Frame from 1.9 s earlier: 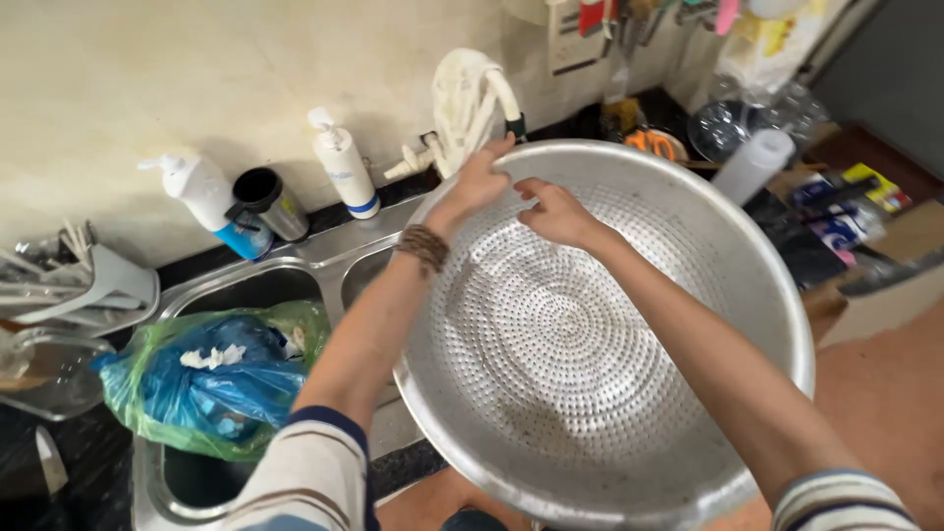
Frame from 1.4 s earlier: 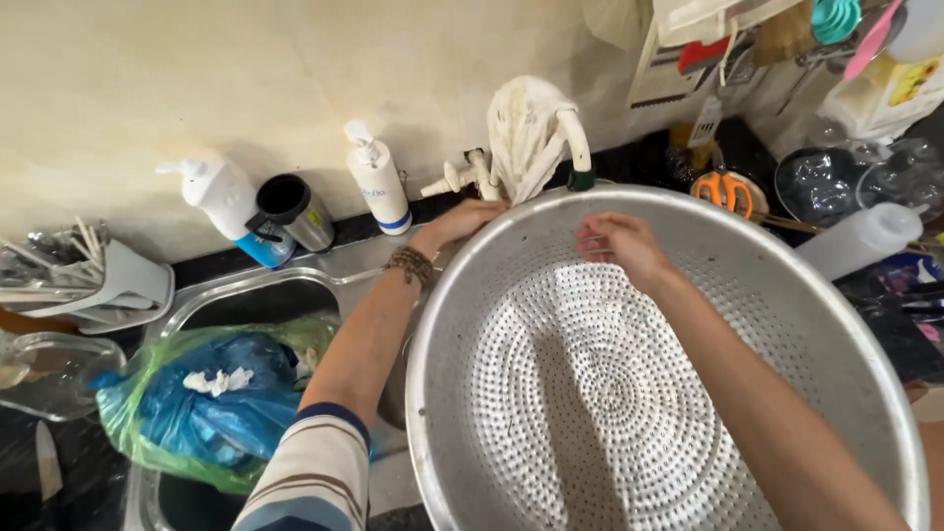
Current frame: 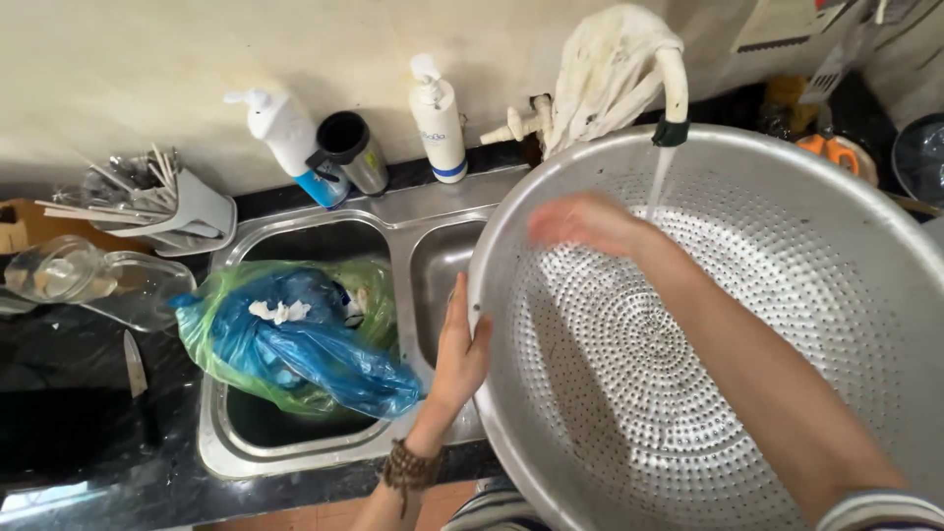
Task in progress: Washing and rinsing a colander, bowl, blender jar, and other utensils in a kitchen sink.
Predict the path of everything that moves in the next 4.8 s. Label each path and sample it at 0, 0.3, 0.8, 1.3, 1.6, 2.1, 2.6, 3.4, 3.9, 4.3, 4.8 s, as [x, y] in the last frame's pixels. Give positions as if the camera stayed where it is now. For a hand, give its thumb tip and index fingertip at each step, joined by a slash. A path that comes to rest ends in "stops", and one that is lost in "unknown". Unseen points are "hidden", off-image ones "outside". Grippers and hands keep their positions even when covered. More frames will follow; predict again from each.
large perforated metal colander: [715, 347] [715, 329] [715, 324] [743, 341] [761, 352] [747, 343] [735, 343] [749, 302] stops
left hand: [487, 317]/[459, 272] [489, 278]/[465, 232] [484, 273]/[463, 228] [499, 277]/[479, 234] [509, 277]/[492, 237] [508, 272]/[491, 230] [503, 273]/[485, 231] [555, 298]/[567, 252] [686, 354]/[696, 303] [679, 326]/[698, 294] [693, 304]/[693, 312]
right hand: [542, 215]/[531, 221] [548, 221]/[548, 215] [649, 248]/[676, 222] [721, 251]/[718, 209] [660, 281]/[657, 242] [687, 331]/[676, 287] [643, 429]/[600, 404] [719, 264]/[740, 238] [742, 261]/[735, 246] [716, 315]/[699, 292] [710, 301]/[704, 297]

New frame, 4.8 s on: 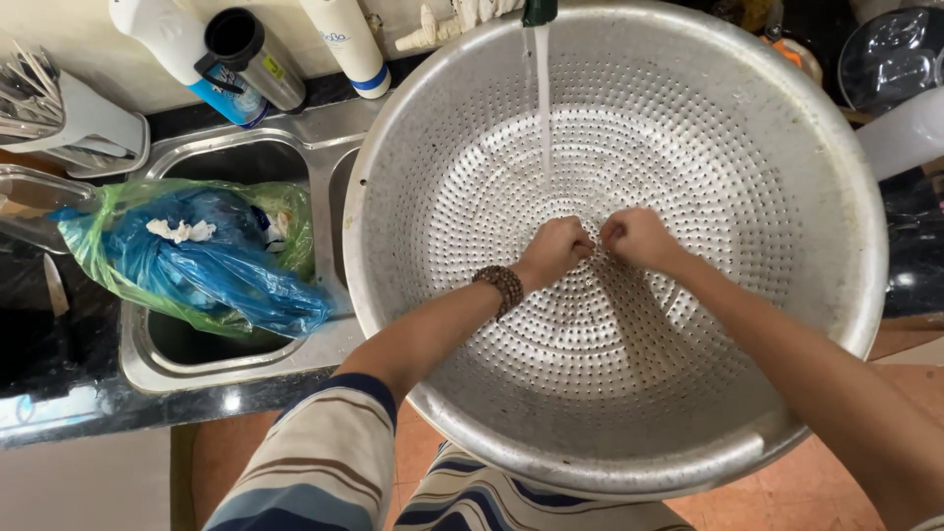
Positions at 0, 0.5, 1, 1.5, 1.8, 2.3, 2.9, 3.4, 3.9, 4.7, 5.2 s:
large perforated metal colander: [612, 248] [612, 248] [612, 248] [612, 248] [612, 248] [612, 248] [612, 248] [612, 248] [633, 240] [639, 235] [639, 235]
left hand: [587, 248]/[586, 256] [565, 270]/[559, 258] [501, 220]/[500, 223] [497, 251]/[496, 239] [514, 250]/[513, 251] [532, 248]/[533, 251] [481, 151]/[483, 141] [366, 186]/[357, 180] [402, 69]/[400, 82] [458, 72]/[463, 83] [437, 59]/[448, 71]
right hand: [611, 242]/[606, 239] [628, 233]/[625, 226] [623, 233]/[620, 227] [555, 266]/[567, 242] [557, 244]/[561, 242] [557, 262]/[568, 263] [491, 143]/[491, 155] [636, 199]/[637, 207] [861, 220]/[929, 170] [470, 268]/[473, 221] [588, 156]/[613, 133]

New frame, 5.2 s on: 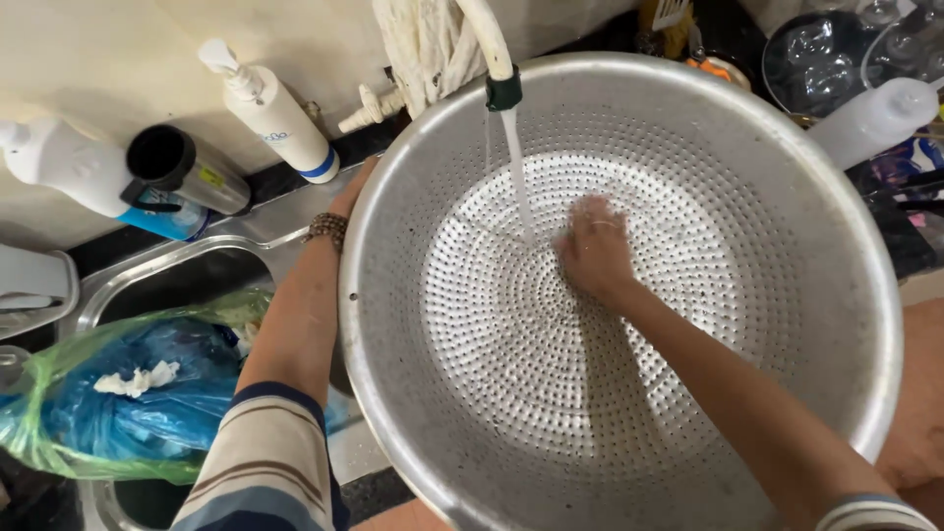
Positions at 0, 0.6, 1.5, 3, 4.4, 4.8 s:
large perforated metal colander: [612, 302] [612, 302] [711, 310] [562, 81] [16, 326] [95, 322]
cream plastic basin: hidden hidden [612, 489] [612, 489] [624, 325] [669, 367]
left hand: [401, 163]/[412, 170] [447, 122]/[461, 138] [410, 196]/[385, 193] [256, 77]/[279, 113] outside outside
right hand: [559, 232]/[578, 206] [627, 246]/[627, 249] [921, 190]/outside [866, 7]/[763, 101] [804, 306]/[819, 305] [897, 254]/[887, 233]

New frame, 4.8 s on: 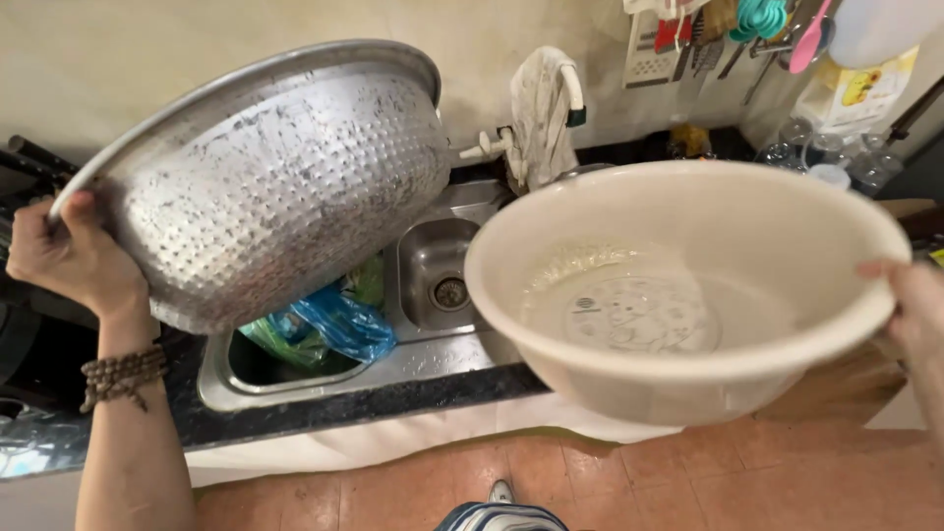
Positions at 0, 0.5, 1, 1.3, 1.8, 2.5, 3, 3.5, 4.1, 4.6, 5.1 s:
large perforated metal colander: [265, 184] [333, 179] [393, 203] [412, 210] [413, 171] [409, 166] [492, 197] [776, 384] [722, 380] [536, 417] outside
cream plastic basin: [686, 288] [665, 232] [695, 233] [678, 256] [638, 190] [651, 183] [834, 310] [811, 381] [677, 530] hidden hidden
left hand: [94, 207]/[81, 223] [162, 171]/[148, 177] [286, 129]/[264, 129] [328, 131]/[303, 129] [334, 80]/[306, 89] [322, 82]/[292, 84] [397, 169]/[348, 150] [694, 417]/[662, 359] [558, 358]/[524, 303] outside outside
right hand: [854, 267]/[848, 255] [787, 70]/[835, 52] [736, 73]/[781, 62] [674, 128]/[723, 108] [607, 144]/[629, 117] [767, 162]/[809, 140] outside outside [930, 503]/outside unknown

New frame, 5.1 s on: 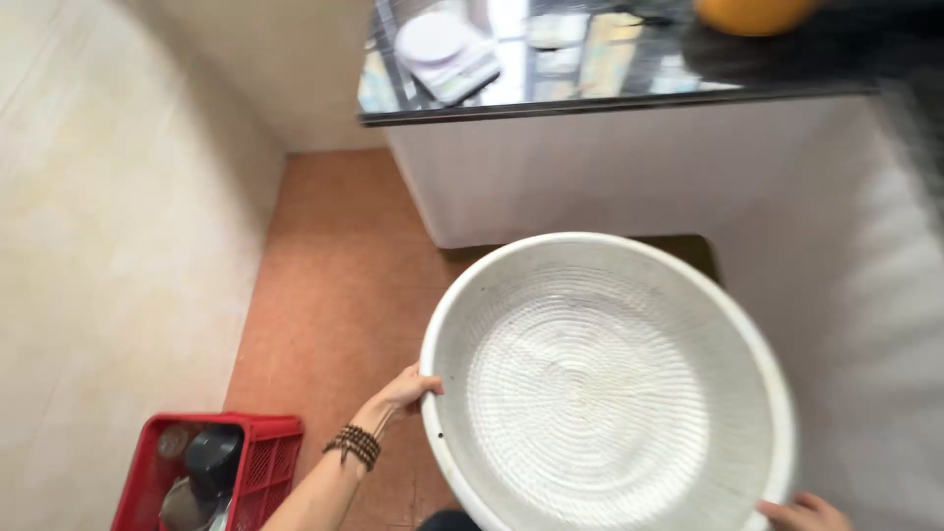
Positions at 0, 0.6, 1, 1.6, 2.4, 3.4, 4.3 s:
large perforated metal colander: [602, 391] [491, 318] [500, 305] stops
orange bowl with cream interior: [755, 12] [755, 12] [755, 12] [755, 12] [755, 12] [742, 100] outside
left hand: [445, 386]/[452, 364] [397, 333]/[397, 323] [415, 329]/[414, 325] [468, 178]/[470, 169] outside/[673, 24] [669, 104]/[678, 113] outside
right hand: [765, 495]/[788, 495] [567, 340]/[579, 336] [566, 320]/[576, 312] [562, 205]/[569, 194] outside outside unknown

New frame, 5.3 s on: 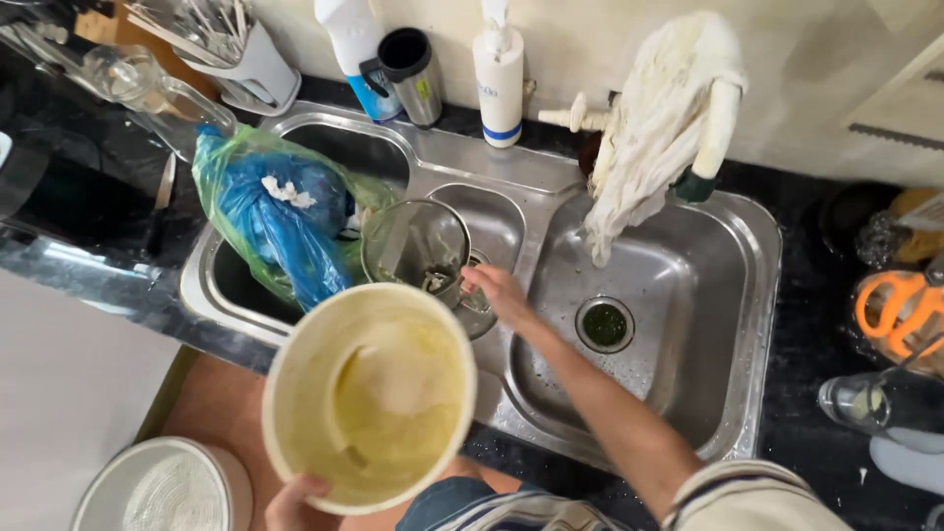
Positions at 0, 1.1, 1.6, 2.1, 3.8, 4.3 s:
orange bowl with cream interior: [370, 395] [636, 326] [618, 329] [658, 328] [566, 362] [569, 354]
left hand: [348, 505]/[360, 452] [576, 332]/[561, 315] [557, 316]/[557, 312] [599, 314]/[622, 316] [506, 381]/[495, 329] [510, 366]/[493, 333]
right hand: [473, 266]/[476, 280] [605, 261]/[589, 282] [661, 332]/[646, 292] [702, 322]/[727, 270] [682, 304]/[689, 286] unknown

